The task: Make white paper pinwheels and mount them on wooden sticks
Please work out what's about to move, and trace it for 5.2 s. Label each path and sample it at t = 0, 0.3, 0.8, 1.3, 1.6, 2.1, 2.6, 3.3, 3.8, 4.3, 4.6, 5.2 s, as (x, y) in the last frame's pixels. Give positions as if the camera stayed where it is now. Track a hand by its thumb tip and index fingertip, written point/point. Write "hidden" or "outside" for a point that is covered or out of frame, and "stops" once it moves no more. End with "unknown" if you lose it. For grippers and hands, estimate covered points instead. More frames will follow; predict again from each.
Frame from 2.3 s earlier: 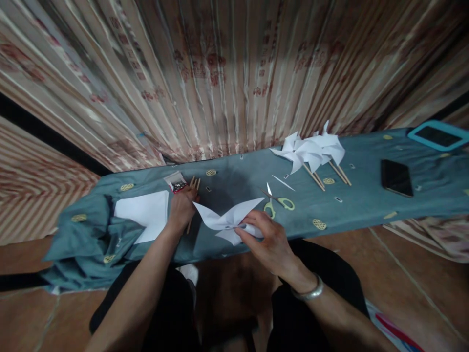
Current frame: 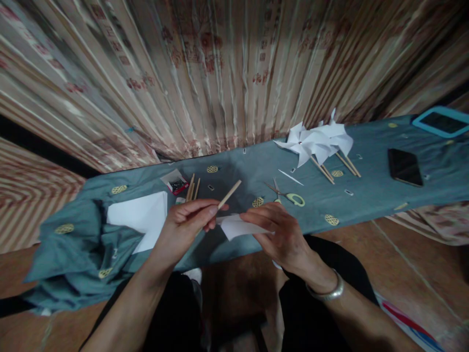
white paper pinwheel: (238, 226) (237, 236) (248, 235) (251, 234) (250, 232) (251, 233) (249, 233) (244, 222) (248, 215) (234, 234) (227, 241) (230, 238)
wooden stick: (218, 207) (205, 209) (234, 211) (242, 210) (246, 208) (251, 210) (251, 210) hidden hidden hidden (225, 315) (238, 296)
left hand: (220, 208)/(225, 206) (214, 202)/(215, 201) (234, 216)/(234, 219) (238, 220)/(236, 220) (236, 222)/(234, 222) (237, 226)/(235, 224) (239, 223)/(236, 230) (234, 228)/(232, 231) (230, 225)/(228, 237) (231, 255)/(231, 261) (233, 262)/(232, 271) (234, 257)/(235, 261)
right hand: (253, 227)/(238, 219) (258, 233)/(239, 226) (273, 231)/(255, 220) (276, 223)/(263, 220) (273, 224)/(263, 220) (275, 224)/(263, 218) (273, 226)/(261, 219) (263, 216)/(260, 212) (259, 214)/(255, 210) (238, 236)/(244, 229) (233, 237)/(236, 234) (235, 234)/(237, 230)

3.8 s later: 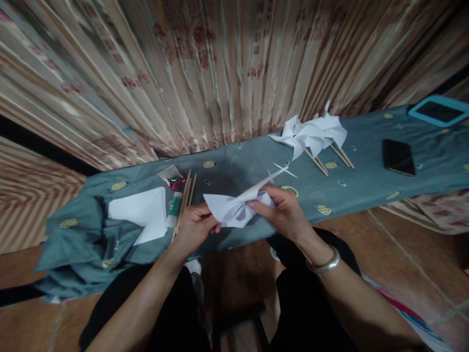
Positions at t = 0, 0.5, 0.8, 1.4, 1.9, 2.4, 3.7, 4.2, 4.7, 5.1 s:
white paper pinwheel: (239, 205) (226, 223) (221, 231) (225, 229) (225, 230) (224, 232) (224, 231) (225, 225) (210, 215) (188, 175)
wooden stick: hidden hidden (220, 298) (233, 282) (234, 284) (232, 284) (237, 279) (234, 282) (225, 278) (207, 234)
left hand: (223, 216)/(221, 227) (223, 243)/(224, 248) (227, 250)/(226, 259) (230, 247)/(230, 250) (232, 247)/(230, 250) (234, 258)/(237, 260) (236, 253)/(240, 269) (234, 258)/(238, 261) (221, 256)/(228, 253) (204, 211)/(211, 219)
right hand: (249, 204)/(246, 201) (229, 225)/(236, 219) (227, 227)/(230, 225) (230, 226)/(232, 222) (229, 227)/(230, 222) (229, 228)/(231, 223) (227, 227)/(232, 222) (221, 221)/(230, 217) (234, 195)/(240, 176) (219, 239)/(223, 244)

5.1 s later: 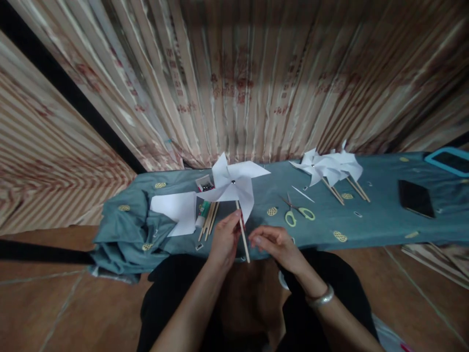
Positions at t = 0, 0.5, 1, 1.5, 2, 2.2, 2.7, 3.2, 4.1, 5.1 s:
white paper pinwheel: (234, 182) (241, 183) (247, 182) (256, 186) (259, 185) (259, 186) (260, 189) (258, 190) (256, 189) (272, 197)
wooden stick: (243, 231) (250, 228) (254, 225) (260, 228) (262, 234) (262, 234) (262, 238) (260, 233) (260, 232) (266, 240)
left hand: (245, 211)/(244, 220) (252, 211)/(252, 221) (258, 221)/(252, 217) (266, 226)/(258, 221) (267, 226)/(261, 220) (267, 227)/(262, 221) (268, 230)/(262, 226) (265, 229)/(259, 224) (266, 229)/(259, 223) (272, 239)/(267, 233)
right hand: (252, 237)/(250, 244) (247, 239)/(251, 243) (250, 234)/(254, 240) (270, 209)/(270, 203) (267, 213)/(268, 207) (264, 214)/(266, 210) (298, 198)/(297, 192) (286, 201)/(284, 200) (269, 212)/(268, 218) (298, 192)/(293, 195)

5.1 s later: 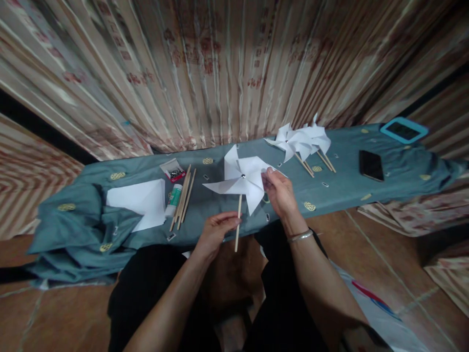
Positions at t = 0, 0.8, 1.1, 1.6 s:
white paper pinwheel: (243, 177) (251, 181) (250, 181) (248, 179)
right hand: (268, 169)/(264, 173) (274, 165)/(251, 170) stops

